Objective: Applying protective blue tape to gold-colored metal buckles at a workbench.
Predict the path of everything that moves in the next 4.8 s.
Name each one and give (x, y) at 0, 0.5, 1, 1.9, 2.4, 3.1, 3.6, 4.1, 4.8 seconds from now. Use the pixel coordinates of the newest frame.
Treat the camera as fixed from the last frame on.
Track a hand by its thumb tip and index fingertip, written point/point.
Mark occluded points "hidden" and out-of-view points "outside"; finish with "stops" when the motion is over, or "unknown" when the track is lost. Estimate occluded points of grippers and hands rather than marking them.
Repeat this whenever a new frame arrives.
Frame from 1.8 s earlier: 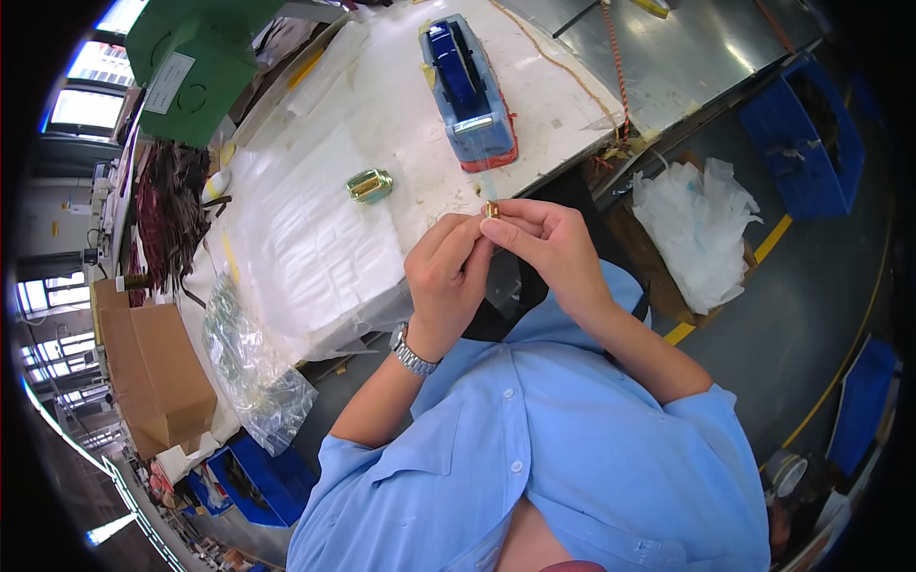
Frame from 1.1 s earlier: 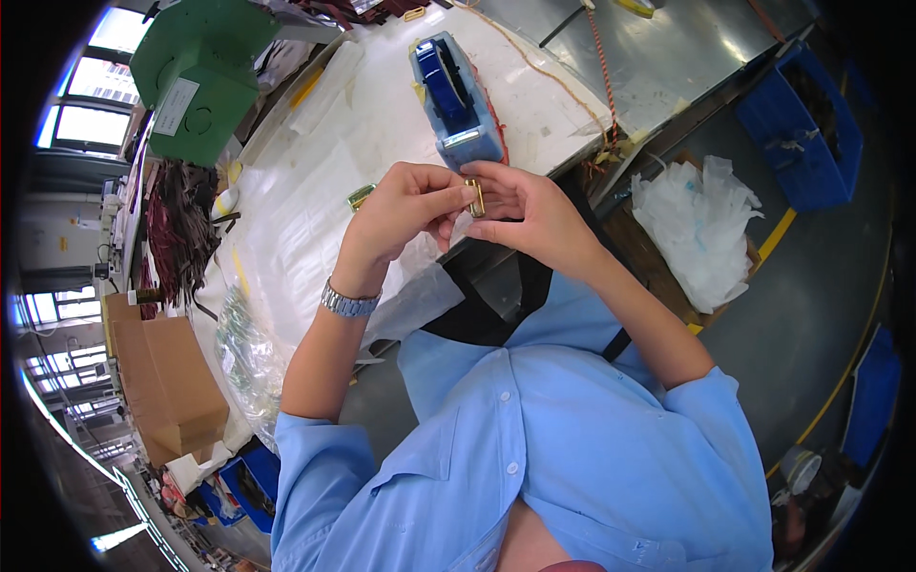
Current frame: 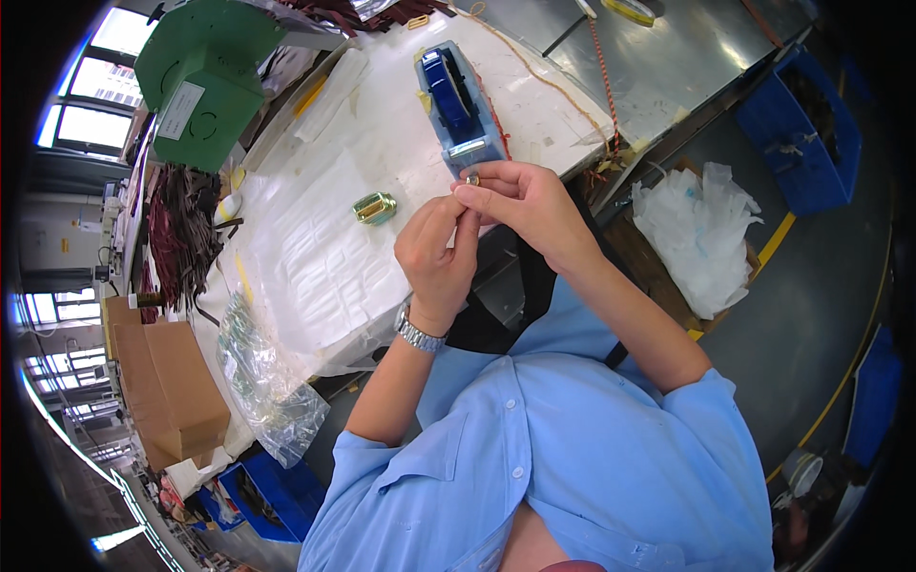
gold buckle with blue tape: (471, 182) (472, 231) (473, 280) (366, 213) (387, 203) hidden hidden hidden hidden
stack of taped gold buckles: (375, 209) (375, 209) (375, 209) (363, 218) (385, 209) (398, 219) (320, 195) (286, 212) (249, 299)
empty white tissue sheet: (322, 257) (322, 257) (322, 257) (322, 257) (322, 257) (322, 257) (322, 257) (329, 257) (335, 287)
left hand: (467, 205)/(466, 198) (496, 228)/(500, 227) (460, 289)/(452, 271) (367, 226)/(356, 208) (381, 214)/(378, 200) (406, 232)/(386, 198) (317, 207)/(316, 183) (284, 231)/(287, 207) (249, 317)/(243, 298)
right hand: (463, 186)/(456, 184) (499, 212)/(491, 249) (489, 304)/(477, 284) (382, 225)/(379, 202) (393, 217)/(385, 185) (430, 238)/(405, 196) (373, 225)/(380, 183) (374, 247)/(381, 230) (376, 211)/(368, 201)

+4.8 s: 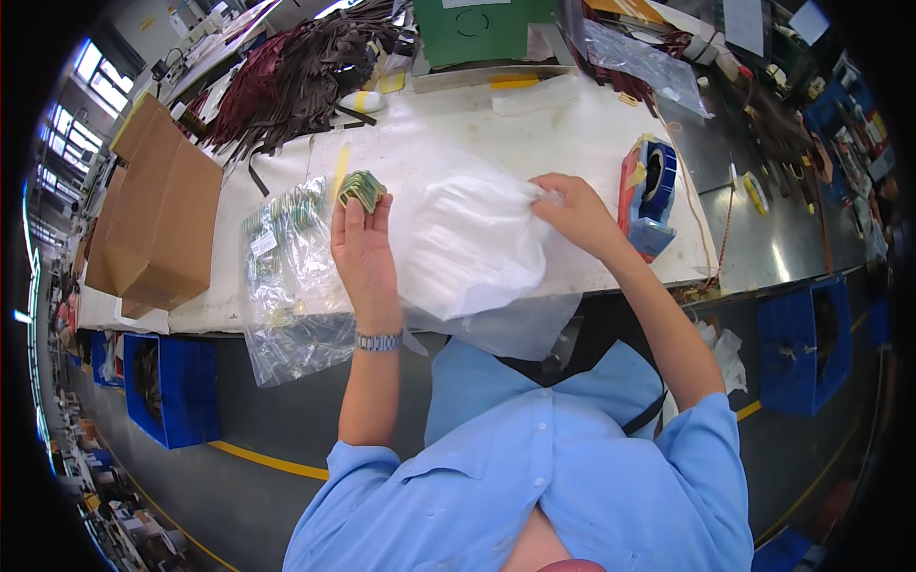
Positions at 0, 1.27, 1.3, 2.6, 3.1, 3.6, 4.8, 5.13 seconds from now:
stack of taped gold buckles: (361, 190) (493, 240) (514, 241) (272, 279) (265, 233) hidden hidden hidden
empty white tissue sheet: (472, 243) (653, 371) (670, 370) hidden hidden (720, 365) stops
clear plastic bag of taped buckles: (293, 282) (293, 282) (293, 282) (271, 290) (288, 266) (298, 263) (291, 285) (291, 285)
white tissue pack of gold buckles: (535, 97) (535, 97) (535, 97) (535, 97) (535, 97) (535, 97) (519, 135) (484, 238)
left hand: (349, 206)/(351, 184) (472, 247)/(484, 228) (492, 245)/(503, 229) (298, 295)/(289, 281) (295, 249)/(265, 243) (295, 273)/(274, 251) (512, 148)/(503, 141) (465, 241)/(475, 218)
right hand: (539, 210)/(530, 196) (648, 395)/(658, 387) (641, 395)/(655, 385) (294, 335)/(253, 319) (300, 338)/(273, 321) (342, 333)/(319, 307) (590, 313)/(586, 290) (520, 251)/(510, 216)

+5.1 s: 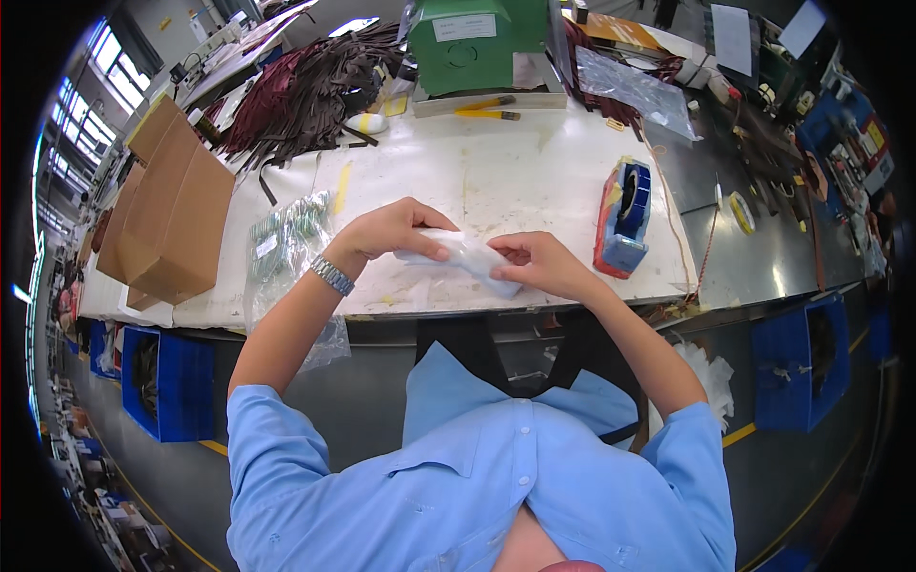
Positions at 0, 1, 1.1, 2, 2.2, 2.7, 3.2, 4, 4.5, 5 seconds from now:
white tissue pack of gold buckles: (467, 257) (459, 262) (459, 260) (459, 260) (458, 260) (467, 258) (452, 252) (448, 243) stops
left hand: (446, 259)/(458, 239) (441, 273)/(442, 267) (444, 280)/(444, 275) (442, 255)/(446, 252) (446, 267)/(448, 264) (460, 254)/(452, 250) (450, 252)/(444, 253) (458, 265)/(455, 264) (464, 261)/(461, 265) (469, 271)/(470, 283)
right hand: (498, 269)/(490, 237) (499, 279)/(493, 245) (496, 271)/(492, 238) (472, 265)/(492, 249) (470, 268)/(491, 252) (470, 265)/(489, 245) (459, 259)/(455, 243) (469, 256)/(468, 240) (470, 249)/(470, 236) (467, 236)/(472, 231)

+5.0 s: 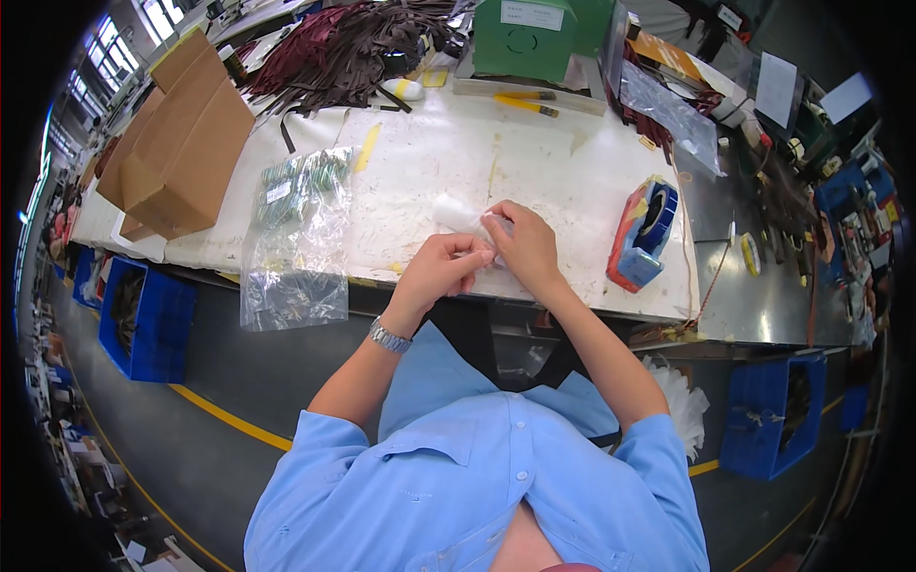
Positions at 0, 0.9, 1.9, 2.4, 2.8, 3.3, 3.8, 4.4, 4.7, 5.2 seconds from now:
white tissue pack of gold buckles: (477, 223) (487, 229) (495, 199) (507, 187) (514, 204) (499, 211) (498, 221) (500, 229) (500, 237) (502, 253)
left hand: (486, 255)/(484, 267) (445, 215)/(443, 211) (458, 187)/(464, 176) (469, 187)/(474, 170) (467, 200)/(461, 189) (453, 171)/(440, 163) (436, 198)/(439, 186) (440, 255)/(469, 238) (422, 274)/(438, 262) (415, 280)/(426, 270)
right hand: (489, 220)/(494, 216) (543, 261)/(539, 224) (534, 193)/(539, 173) (541, 193)/(542, 172) (552, 211)/(554, 196) (559, 195)/(579, 187) (558, 224)/(557, 220) (561, 258)/(549, 244) (569, 277)/(565, 264) (579, 306)/(573, 290)

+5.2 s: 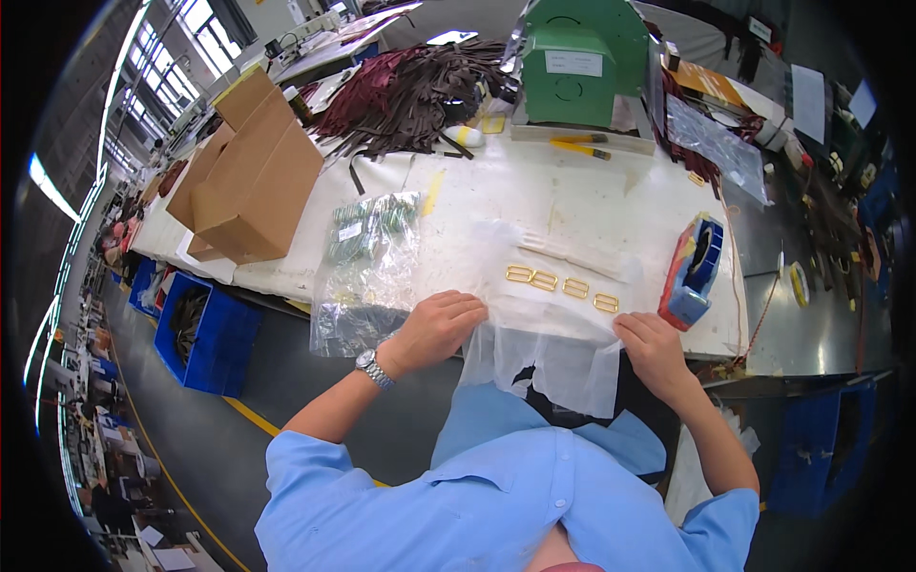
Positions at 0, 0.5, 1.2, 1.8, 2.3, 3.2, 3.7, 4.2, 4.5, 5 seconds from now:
white tissue pack of gold buckles: (555, 293) (546, 277) (555, 267) (558, 263) (561, 254) (558, 257) (570, 255) (566, 257) (566, 268) (575, 282)
left hand: (473, 319)/(484, 310) (516, 248)/(524, 237) (525, 202)/(528, 198) (531, 201)/(535, 192) (540, 183)/(538, 184) (525, 178)/(526, 172) (508, 314)/(525, 281) (498, 305)/(505, 289) (495, 306)/(497, 305) (523, 324)/(534, 312)
right hand: (628, 343)/(622, 328) (593, 268)/(585, 251) (606, 216)/(603, 207) (605, 228)/(603, 212) (618, 200)/(618, 192) (584, 220)/(586, 209) (638, 341)/(606, 360) (598, 312)/(583, 331) (609, 346)/(596, 358) (593, 381)/(579, 394)

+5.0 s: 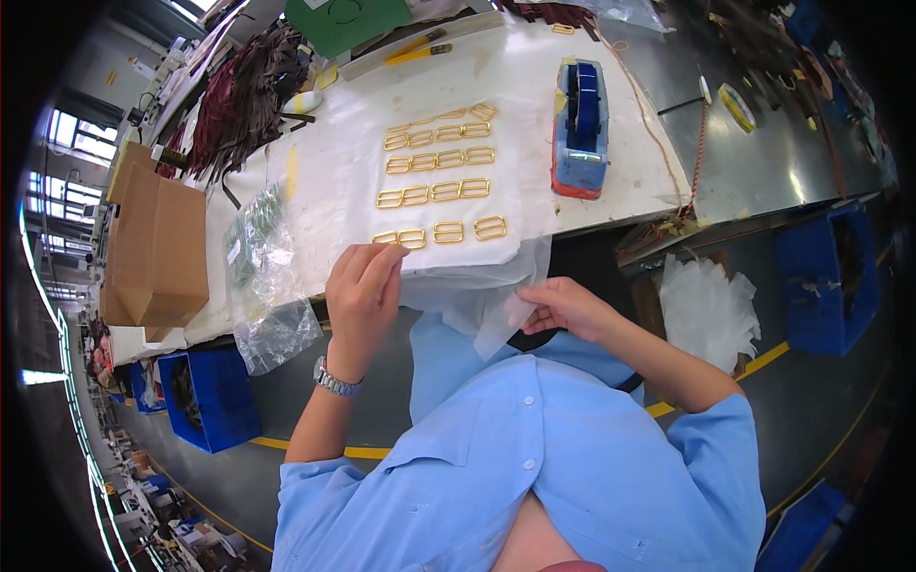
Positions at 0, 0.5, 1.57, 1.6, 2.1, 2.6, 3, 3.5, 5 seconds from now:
gold buckle: (490, 227) (499, 227) (581, 107) (579, 108) (549, 268) (557, 285) (558, 289) (559, 287) (567, 264)
left hand: (401, 265)/(403, 250) (483, 240)/(491, 230) (579, 100)/(584, 104) (577, 97)/(583, 100) (538, 268)/(535, 271) (556, 280)/(553, 284) (554, 280)/(550, 289) (557, 276)/(553, 285) (557, 272)/(560, 286)
right hand: (520, 288)/(513, 306) (645, 219)/(630, 211) (576, 221)/(574, 220) (571, 250)/(570, 247) (558, 296)/(554, 299) (559, 304)/(547, 289) (559, 310)/(547, 293) (567, 296)/(547, 294) (560, 283)/(561, 254)

